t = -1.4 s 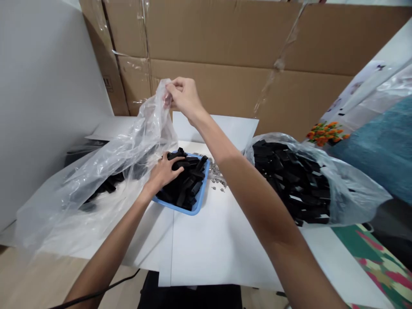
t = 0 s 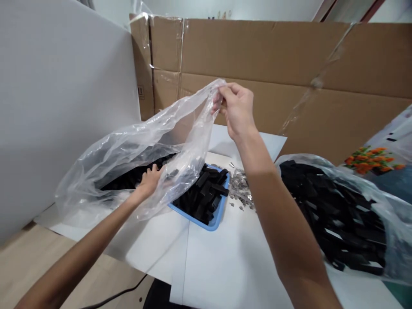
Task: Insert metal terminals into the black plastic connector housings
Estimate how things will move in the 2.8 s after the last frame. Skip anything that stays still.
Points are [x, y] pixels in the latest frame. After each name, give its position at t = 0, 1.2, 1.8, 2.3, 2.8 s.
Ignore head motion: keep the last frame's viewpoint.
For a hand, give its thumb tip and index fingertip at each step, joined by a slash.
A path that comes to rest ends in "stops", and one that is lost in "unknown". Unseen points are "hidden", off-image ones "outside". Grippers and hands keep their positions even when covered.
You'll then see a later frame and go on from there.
large clear plastic bag, partly filled with black housings: [138, 163] [137, 174] [143, 174] [133, 176] [142, 177]
handful of black connector housings: hidden hidden [142, 187] [148, 189] [213, 172]
right hand: [217, 76]/[217, 92] [208, 96]/[213, 108] [211, 95]/[212, 106] [207, 95]/[209, 103] [217, 91]/[221, 101]

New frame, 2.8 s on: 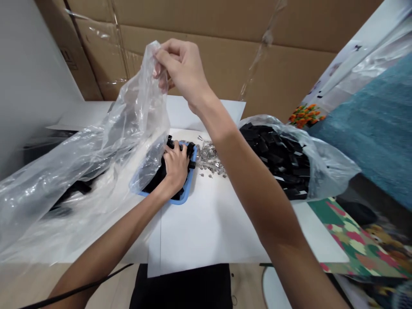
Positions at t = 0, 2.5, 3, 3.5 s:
large clear plastic bag, partly filled with black housings: [87, 176] [44, 165] stops
handful of black connector housings: hidden [65, 191] [54, 199] [41, 193]
left hand: [187, 154]/[185, 145] [56, 211]/[86, 188] [54, 213]/[79, 193] [58, 187]/[66, 182]
right hand: [148, 48]/[155, 62] [175, 146]/[178, 148] [178, 142]/[179, 147] [97, 175]/[103, 174]

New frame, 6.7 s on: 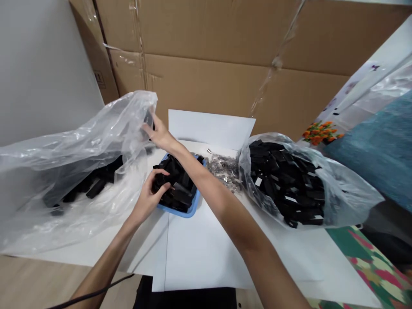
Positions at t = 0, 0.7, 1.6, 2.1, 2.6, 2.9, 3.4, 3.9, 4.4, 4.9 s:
large clear plastic bag, partly filled with black housings: [93, 177] [93, 172] [86, 163] [102, 166] [90, 163] [90, 186] [90, 186] [90, 186] [90, 186] [92, 177]
black rectangular connector housing: [199, 154] [193, 151] [200, 149] [207, 145] [157, 179] [150, 190] hidden hidden hidden hidden
black rectangular connector housing: hidden hidden hidden hidden hidden hidden hidden [142, 228] [125, 236] hidden
left hand: [170, 183]/[167, 177] [170, 187]/[171, 172] [185, 153]/[186, 151] [187, 149]/[187, 152] [166, 145]/[168, 148] [156, 161]/[158, 159] unknown

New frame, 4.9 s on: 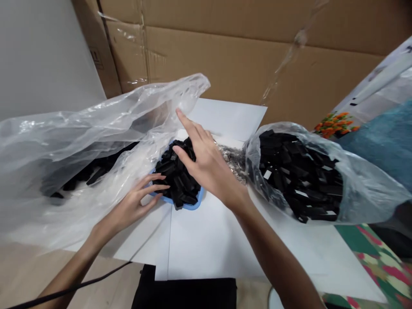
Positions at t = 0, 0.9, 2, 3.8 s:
large clear plastic bag, partly filled with black housings: [87, 163] [99, 169] [100, 169] [92, 169]
left hand: [162, 192]/[172, 185] [175, 203]/[173, 174] [164, 192]/[155, 166] unknown
right hand: [179, 143]/[172, 109] [193, 125]/[189, 120] [191, 124]/[185, 116] [169, 137]/[188, 88]

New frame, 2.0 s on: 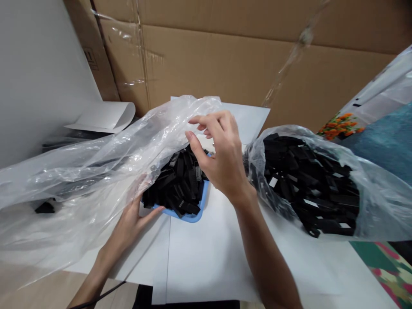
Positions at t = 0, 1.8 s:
large clear plastic bag, partly filled with black housings: [87, 185] [77, 184]
right hand: [191, 132]/[184, 122] [165, 147]/[187, 92]

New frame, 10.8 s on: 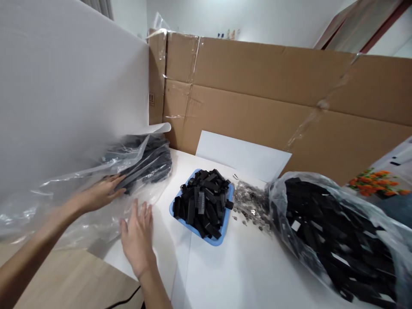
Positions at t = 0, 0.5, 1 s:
large clear plastic bag, partly filled with black housings: [90, 189] [91, 181] [120, 179]
left hand: [128, 184]/[130, 178] [145, 188]/[149, 174] [185, 184]/[180, 187]
right hand: [121, 221]/[135, 200] [97, 221]/[102, 199] [240, 232]/[234, 230]

